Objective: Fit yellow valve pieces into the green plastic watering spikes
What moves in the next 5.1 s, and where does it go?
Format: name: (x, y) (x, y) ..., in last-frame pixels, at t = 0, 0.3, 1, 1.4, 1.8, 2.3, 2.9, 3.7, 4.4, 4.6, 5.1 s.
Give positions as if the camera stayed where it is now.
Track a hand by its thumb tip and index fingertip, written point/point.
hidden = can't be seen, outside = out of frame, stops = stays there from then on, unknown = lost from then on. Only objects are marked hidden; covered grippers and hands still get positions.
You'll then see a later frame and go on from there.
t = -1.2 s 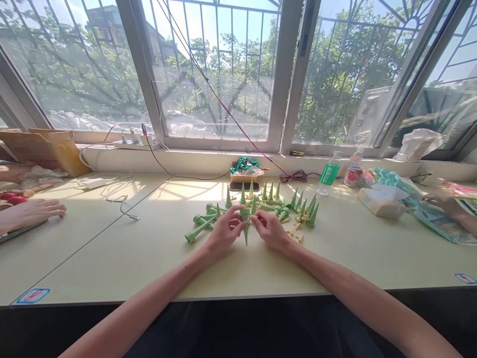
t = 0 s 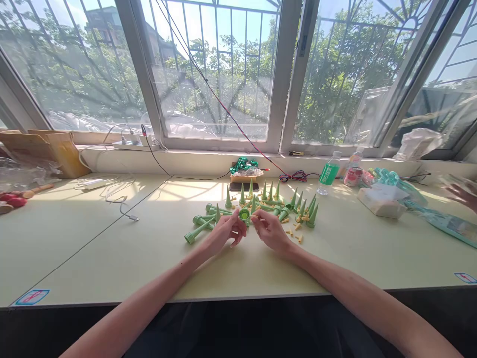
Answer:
green plastic watering spike: (244, 215) (246, 217) (246, 216) (247, 217) (247, 216) (247, 218) (248, 226) (247, 215) (246, 214) (244, 215) (243, 219)
left hand: (240, 210)/(245, 233) (243, 213)/(248, 228) (247, 223)/(254, 215) (249, 226)/(254, 214) (247, 226)/(252, 220) (244, 213)/(244, 230) (249, 222)/(245, 228) (244, 213)/(244, 226) (241, 211)/(249, 226) (240, 210)/(248, 226) (243, 217)/(245, 226)

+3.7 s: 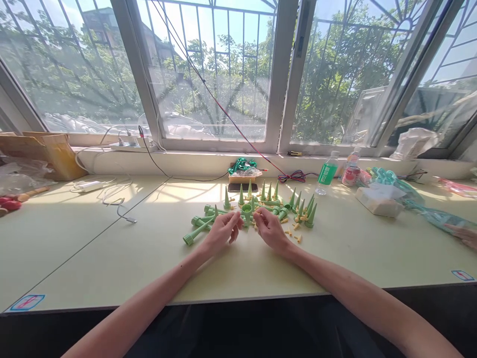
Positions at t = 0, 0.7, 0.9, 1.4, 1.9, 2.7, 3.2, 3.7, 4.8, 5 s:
green plastic watering spike: (245, 216) (245, 215) (243, 216) (242, 220) (243, 216) (246, 217) (247, 226) (249, 218) (244, 218) (245, 217)
left hand: (243, 213)/(243, 227) (239, 212)/(248, 227) (238, 211)/(246, 227) (242, 218)/(244, 227) (248, 225)/(250, 221) (245, 215)/(244, 229) (248, 222)/(245, 224) (247, 221)/(245, 218) (241, 216)/(244, 226) (242, 218)/(243, 226)

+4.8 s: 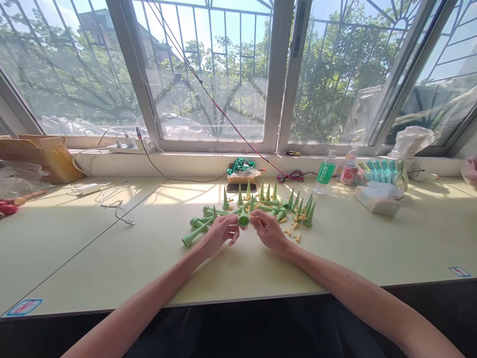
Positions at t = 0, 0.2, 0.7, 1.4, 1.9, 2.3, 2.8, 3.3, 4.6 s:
left hand: (240, 217)/(243, 227) (241, 218)/(241, 227) (242, 221)/(246, 222) (241, 223)/(246, 215) (244, 225)/(248, 212) (246, 227)/(249, 213) (244, 218)/(242, 216) (243, 216)/(243, 228) (246, 225)/(246, 226)

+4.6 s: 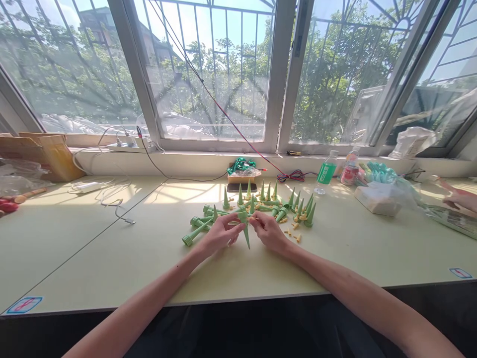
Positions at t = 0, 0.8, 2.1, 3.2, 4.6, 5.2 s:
green plastic watering spike: (245, 227) (245, 213) (244, 220) (244, 217) (249, 221) (244, 223)
left hand: (247, 225)/(246, 226) (240, 212)/(244, 227) (242, 219)/(245, 222) (243, 222)/(247, 214) (248, 222)/(246, 242) (236, 211)/(252, 241)

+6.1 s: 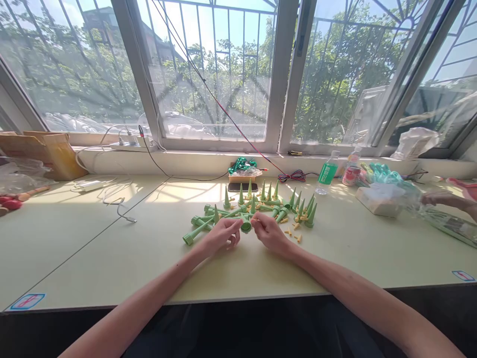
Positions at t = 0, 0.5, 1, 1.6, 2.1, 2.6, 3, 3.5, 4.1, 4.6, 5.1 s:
green plastic watering spike: (245, 225) (245, 221) (246, 214) (245, 221) (245, 228) (244, 220) (240, 217) (244, 224) (245, 221) (247, 216) (247, 221)
left hand: (244, 220)/(243, 236) (250, 232)/(250, 226) (245, 217)/(244, 216) (244, 217)/(243, 238) (249, 230)/(244, 233) (247, 222)/(244, 225) (238, 209)/(245, 235) (242, 216)/(248, 234) (249, 231)/(249, 229) (245, 218)/(244, 218) (246, 219)/(244, 235)

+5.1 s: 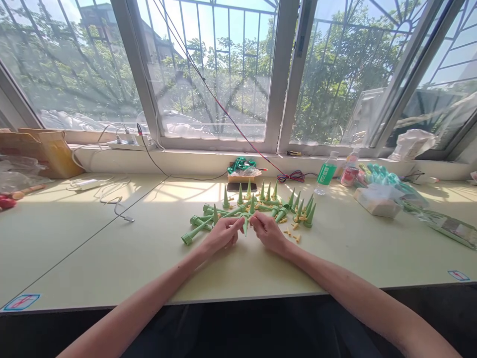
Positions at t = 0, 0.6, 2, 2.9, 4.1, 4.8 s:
green plastic watering spike: (246, 221) (246, 224) (246, 222) (246, 222) (244, 229) (242, 232)
left hand: (245, 218)/(243, 235) (248, 228)/(246, 220) (249, 232)/(249, 227) (246, 220)/(243, 234) (247, 223)/(248, 216) (247, 226)/(251, 228)

